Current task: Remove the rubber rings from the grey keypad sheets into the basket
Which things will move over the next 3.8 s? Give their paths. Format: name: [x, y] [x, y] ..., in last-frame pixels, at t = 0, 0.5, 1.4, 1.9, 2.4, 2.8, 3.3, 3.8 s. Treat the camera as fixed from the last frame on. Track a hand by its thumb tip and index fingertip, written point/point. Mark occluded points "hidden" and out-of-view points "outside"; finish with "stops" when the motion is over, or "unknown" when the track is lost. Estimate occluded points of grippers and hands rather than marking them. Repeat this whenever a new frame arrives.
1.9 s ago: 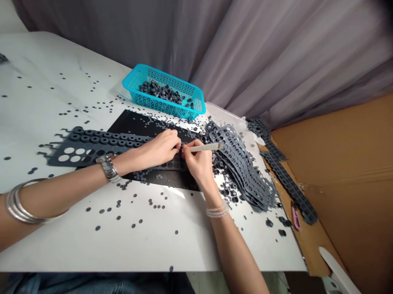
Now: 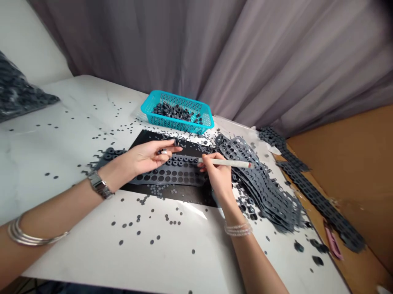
white pen-shaped craft knife: [228, 163] [211, 163] [219, 163] [222, 160] [206, 160] [199, 159] [213, 163] [216, 163]
small dark rubber ring: hidden [188, 159] [175, 145] [177, 148] hidden hidden hidden hidden
small dark rubber ring: hidden hidden hidden hidden [181, 161] [181, 159] [168, 146] [162, 153]
left hand: [174, 143]/[173, 142] [185, 159]/[185, 158] [171, 144]/[172, 142] [171, 149]/[174, 143] [177, 163]/[182, 159] [177, 162]/[178, 165] [167, 144]/[168, 140] [170, 147]/[175, 144]
right hand: [203, 153]/[205, 161] [190, 158]/[192, 166] [198, 155]/[199, 164] [200, 151]/[201, 159] [186, 157]/[188, 164] [185, 158]/[187, 165] [195, 157]/[197, 165] [196, 155]/[197, 163]

